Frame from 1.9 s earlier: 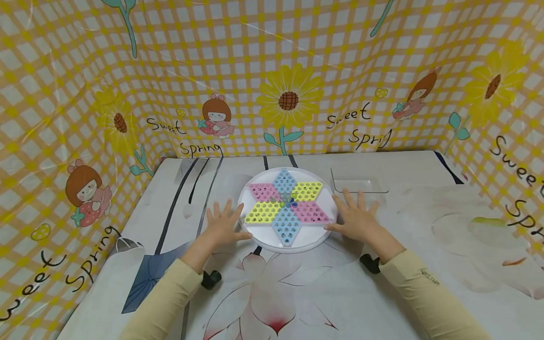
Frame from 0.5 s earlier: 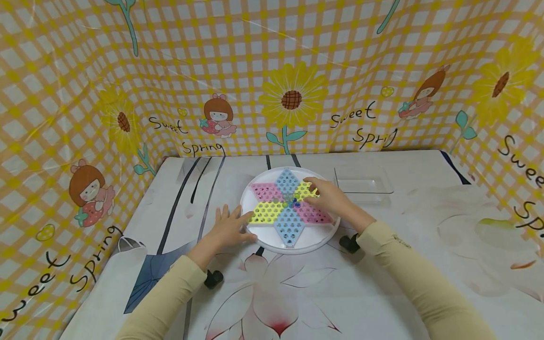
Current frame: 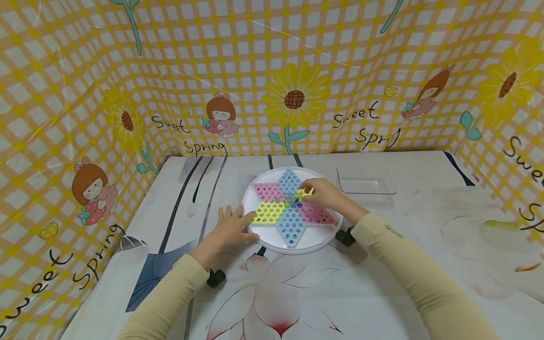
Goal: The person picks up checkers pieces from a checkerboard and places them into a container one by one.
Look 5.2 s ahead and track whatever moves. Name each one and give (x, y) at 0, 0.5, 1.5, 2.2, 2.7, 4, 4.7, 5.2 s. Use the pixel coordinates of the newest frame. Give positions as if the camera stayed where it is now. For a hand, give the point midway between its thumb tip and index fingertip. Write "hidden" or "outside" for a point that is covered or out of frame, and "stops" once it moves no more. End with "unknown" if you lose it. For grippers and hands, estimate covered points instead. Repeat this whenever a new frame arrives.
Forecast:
blue glass marble: (299, 204) (299, 204) (298, 203) (297, 201) (299, 194) (338, 174) (360, 173) (364, 176)
right hand: (315, 194) (312, 200) (313, 205) (311, 202) (311, 195) (349, 174) (370, 173) (373, 177)

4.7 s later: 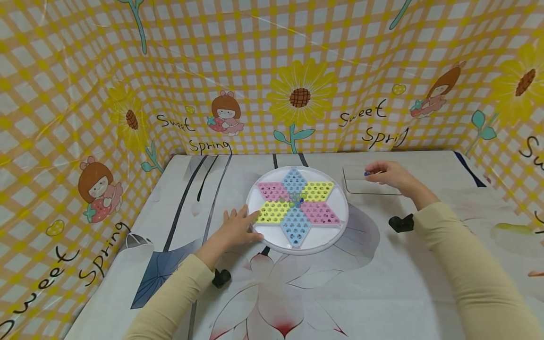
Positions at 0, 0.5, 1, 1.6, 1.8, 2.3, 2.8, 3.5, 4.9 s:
blue glass marble: (367, 173) (371, 176) (350, 198) stops
right hand: (377, 173) (380, 177) (377, 177) (349, 174) (340, 176) (323, 184) (320, 189) (314, 190) (317, 196)

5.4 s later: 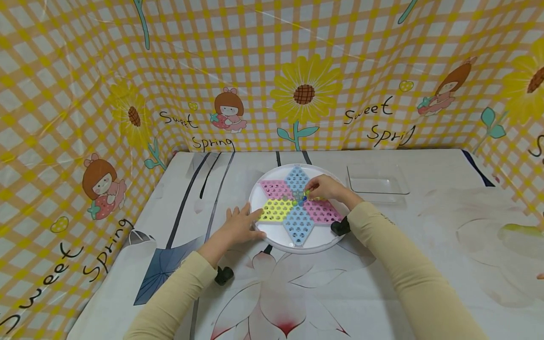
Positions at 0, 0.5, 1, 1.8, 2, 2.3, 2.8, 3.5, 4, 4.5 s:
yellow glass marble: (306, 194) (306, 188) (310, 175) (354, 164) (362, 166) (371, 169) (378, 174) (353, 186) stops
right hand: (321, 194) (320, 188) (324, 177) (365, 165) (373, 166) (381, 168) (387, 174) (374, 168) (344, 172) (326, 180)

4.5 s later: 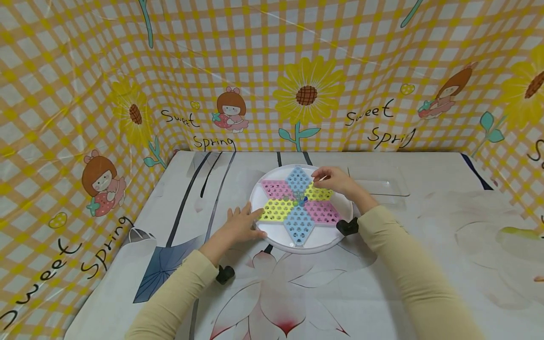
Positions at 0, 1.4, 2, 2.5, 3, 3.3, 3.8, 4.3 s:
blue glass marble: (305, 198) (306, 199) (305, 198) (307, 194) (312, 186) (319, 181) (338, 174) (352, 173)
right hand: (327, 181) (320, 200) (320, 200) (320, 197) (325, 188) (332, 183) (349, 178) (363, 176)

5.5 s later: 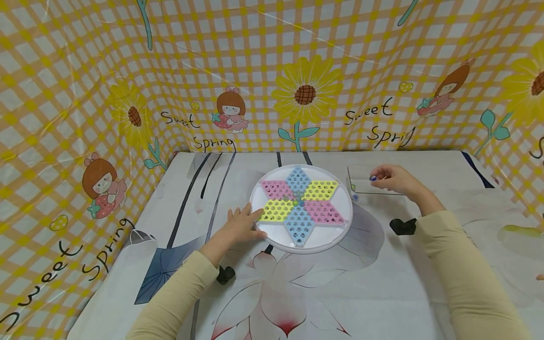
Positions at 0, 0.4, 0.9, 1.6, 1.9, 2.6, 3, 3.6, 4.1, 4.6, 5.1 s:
blue glass marble: (373, 178) (375, 180) (354, 188) stops
right hand: (383, 179) (385, 181) (384, 179) (362, 170) (348, 171) (326, 180) (317, 185) (314, 192) stops

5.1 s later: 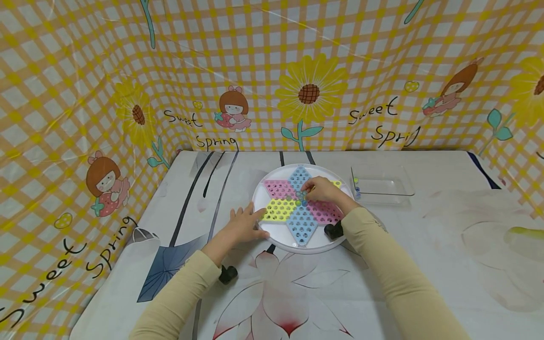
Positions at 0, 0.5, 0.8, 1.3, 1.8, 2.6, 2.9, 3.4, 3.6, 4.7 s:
clear glass marble: (304, 193) (305, 190) (306, 188) (311, 183) (322, 178) (349, 173) (357, 174) (370, 177) (374, 177) (357, 183)
right hand: (318, 194) (319, 191) (320, 189) (324, 185) (335, 180) (360, 174) (370, 174) (380, 177) (383, 178) (388, 179)

